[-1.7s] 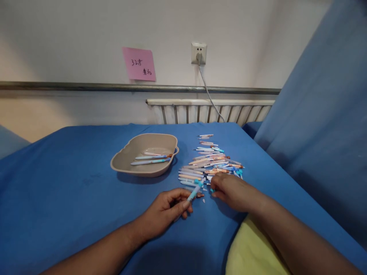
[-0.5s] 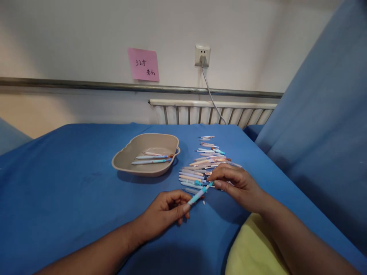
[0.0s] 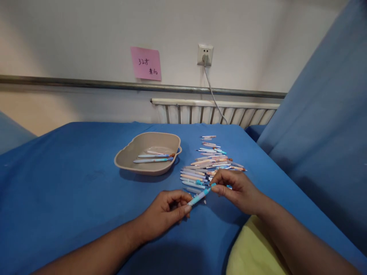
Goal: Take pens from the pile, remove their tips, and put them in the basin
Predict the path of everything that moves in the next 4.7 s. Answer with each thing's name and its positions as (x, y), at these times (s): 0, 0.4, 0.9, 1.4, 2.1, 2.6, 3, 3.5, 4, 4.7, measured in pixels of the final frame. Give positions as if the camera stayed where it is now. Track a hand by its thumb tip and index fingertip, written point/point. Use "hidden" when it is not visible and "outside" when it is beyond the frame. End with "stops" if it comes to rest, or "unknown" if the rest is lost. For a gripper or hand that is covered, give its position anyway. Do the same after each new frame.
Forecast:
light blue pen with grey grip: (194, 201) (196, 203) (194, 201) (194, 202) (195, 200) (191, 201) (189, 209) (169, 173) (149, 153) (151, 155)
small turquoise pen cap: (213, 186) (212, 190) (210, 187) (210, 188) (213, 184) (210, 182) (207, 190) (182, 157) (163, 149) (166, 152)
left hand: (195, 210)/(195, 209) (196, 212)/(196, 210) (195, 209)/(195, 208) (195, 209)/(195, 207) (195, 209)/(194, 205) (193, 205)/(195, 206) (194, 208)/(195, 210) (171, 178)/(170, 178) (148, 157)/(149, 157) unknown
right hand: (212, 188)/(214, 191) (211, 185)/(222, 197) (211, 185)/(213, 189) (208, 185)/(218, 192) (215, 176)/(213, 186) (211, 180)/(212, 182) (207, 184)/(213, 190) (218, 171)/(206, 181) (211, 175)/(202, 185) (209, 176)/(204, 186)

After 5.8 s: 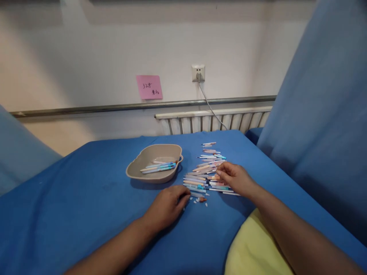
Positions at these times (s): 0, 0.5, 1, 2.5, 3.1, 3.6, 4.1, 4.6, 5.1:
translucent grey lower pen barrel: (197, 195) (197, 195) (197, 194) (184, 189) (182, 189) (182, 192) stops
left hand: (190, 197)/(192, 201) (184, 190)/(186, 189) (190, 196)/(194, 194) (187, 190)/(190, 188) (182, 192)/(183, 191) (184, 194)/(186, 194) (183, 195)/(186, 195) (185, 195)/(185, 198) (187, 196)/(184, 199)
right hand: (217, 172)/(219, 176) (223, 184)/(227, 186) (226, 184)/(227, 187) (221, 189)/(219, 190) (217, 192)/(217, 193) (216, 192)/(216, 193) (215, 192)/(214, 193) (215, 192)/(214, 192) (216, 189)/(216, 190)

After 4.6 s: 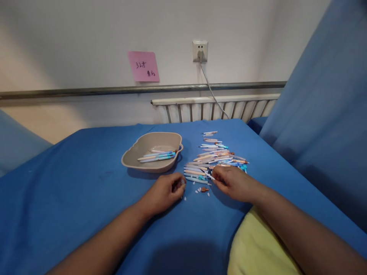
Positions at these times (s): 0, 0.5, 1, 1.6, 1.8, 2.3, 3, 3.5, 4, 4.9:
translucent grey lower pen barrel: (181, 182) (181, 182) (178, 179) (186, 181) (188, 183) (194, 190) (195, 193) (192, 195) (181, 179) (189, 185)
white pen refill: (211, 176) (213, 172) (213, 170) (213, 174) (212, 176) (212, 182) (205, 184) (199, 187) (185, 169) (194, 176)
left hand: (185, 185)/(185, 188) (187, 185)/(184, 189) (186, 179)/(183, 179) (191, 182)/(188, 180) (193, 184)/(190, 182) (199, 192)/(196, 191) (202, 192)/(204, 192) (198, 192)/(203, 188) (186, 176)/(187, 171) (194, 183)/(198, 178)
right hand: (216, 182)/(215, 182) (218, 178)/(218, 179) (216, 173)/(217, 176) (216, 174)/(214, 177) (214, 177)/(212, 180) (214, 180)/(216, 183) (210, 174)/(211, 175) (207, 177)/(209, 181) (224, 165)/(225, 170) (224, 180)/(224, 178)

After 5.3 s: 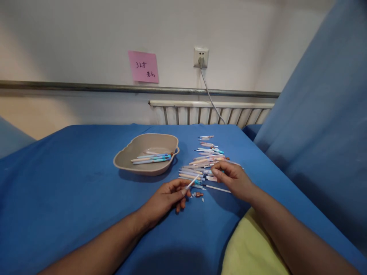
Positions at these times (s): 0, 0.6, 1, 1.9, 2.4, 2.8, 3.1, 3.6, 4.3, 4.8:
translucent grey lower pen barrel: (183, 192) (184, 196) (185, 201) (185, 201) (176, 189) (180, 191) (182, 190) (183, 186) (192, 200) (186, 194)
white pen refill: (191, 183) (193, 188) (191, 197) hidden hidden hidden hidden hidden hidden hidden
light blue upper pen barrel: (217, 170) (213, 177) (206, 188) (200, 194) (199, 193) (196, 194) (195, 194) (196, 192) (212, 202) (205, 196)
left hand: (191, 189)/(194, 187) (193, 193)/(198, 190) (196, 202)/(200, 192) (196, 202)/(199, 195) (187, 194)/(182, 189) (191, 196)/(186, 190) (193, 196)/(187, 189) (191, 189)/(189, 184) (200, 206)/(207, 203) (195, 197)/(200, 197)
right hand: (214, 171)/(214, 177) (212, 177)/(211, 181) (205, 189)/(203, 192) (200, 196)/(199, 198) (199, 197)/(201, 199) (196, 196)/(199, 203) (195, 195)/(198, 204) (194, 188)/(198, 199) (206, 170)/(196, 193) (204, 171)/(197, 190)

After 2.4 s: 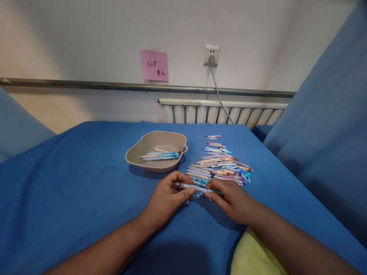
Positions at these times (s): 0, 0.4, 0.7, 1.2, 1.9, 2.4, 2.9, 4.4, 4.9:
translucent grey lower pen barrel: (185, 186) (188, 188) (191, 187) (192, 184) (200, 198) (194, 191) (189, 187) (196, 202) (196, 206)
light blue upper pen barrel: (206, 191) (204, 192) (203, 192) (204, 190) (220, 201) (213, 195) (208, 188) stops
left hand: (196, 192)/(190, 186) (200, 194)/(194, 187) (201, 194)/(196, 187) (199, 186)/(197, 182) (207, 204)/(215, 201) (203, 195)/(207, 195) (197, 190)/(201, 187) (201, 194)/(208, 197) (203, 196)/(208, 201)
right hand: (207, 195)/(209, 198) (204, 194)/(207, 201) (203, 193)/(206, 202) (203, 186)/(206, 197) (214, 168)/(204, 191) (213, 169)/(204, 189) (210, 178)/(211, 189) (216, 172)/(215, 177) (214, 173)/(217, 184)

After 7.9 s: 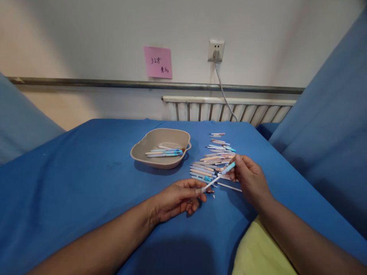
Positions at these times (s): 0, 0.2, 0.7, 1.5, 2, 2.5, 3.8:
translucent grey lower pen barrel: (197, 195) (198, 195) (196, 191) (200, 217) (199, 208) (197, 203) (197, 191)
white pen refill: (210, 184) (210, 186) (205, 179) (209, 200) (209, 193) (206, 193) (203, 180)
light blue upper pen barrel: (229, 168) (234, 164) (231, 177) (223, 184) (223, 180) (222, 180) hidden
left hand: (204, 192)/(208, 189) (203, 193)/(209, 189) (202, 185)/(208, 187) (210, 207)/(214, 205) (208, 198)/(213, 197) (208, 189)/(214, 194) (204, 184)/(206, 186)
right hand: (237, 157)/(232, 165) (242, 154)/(236, 162) (228, 160)/(226, 164) (211, 186)/(217, 193) (212, 180)/(218, 187) (210, 182)/(216, 189) (236, 162)/(239, 163)

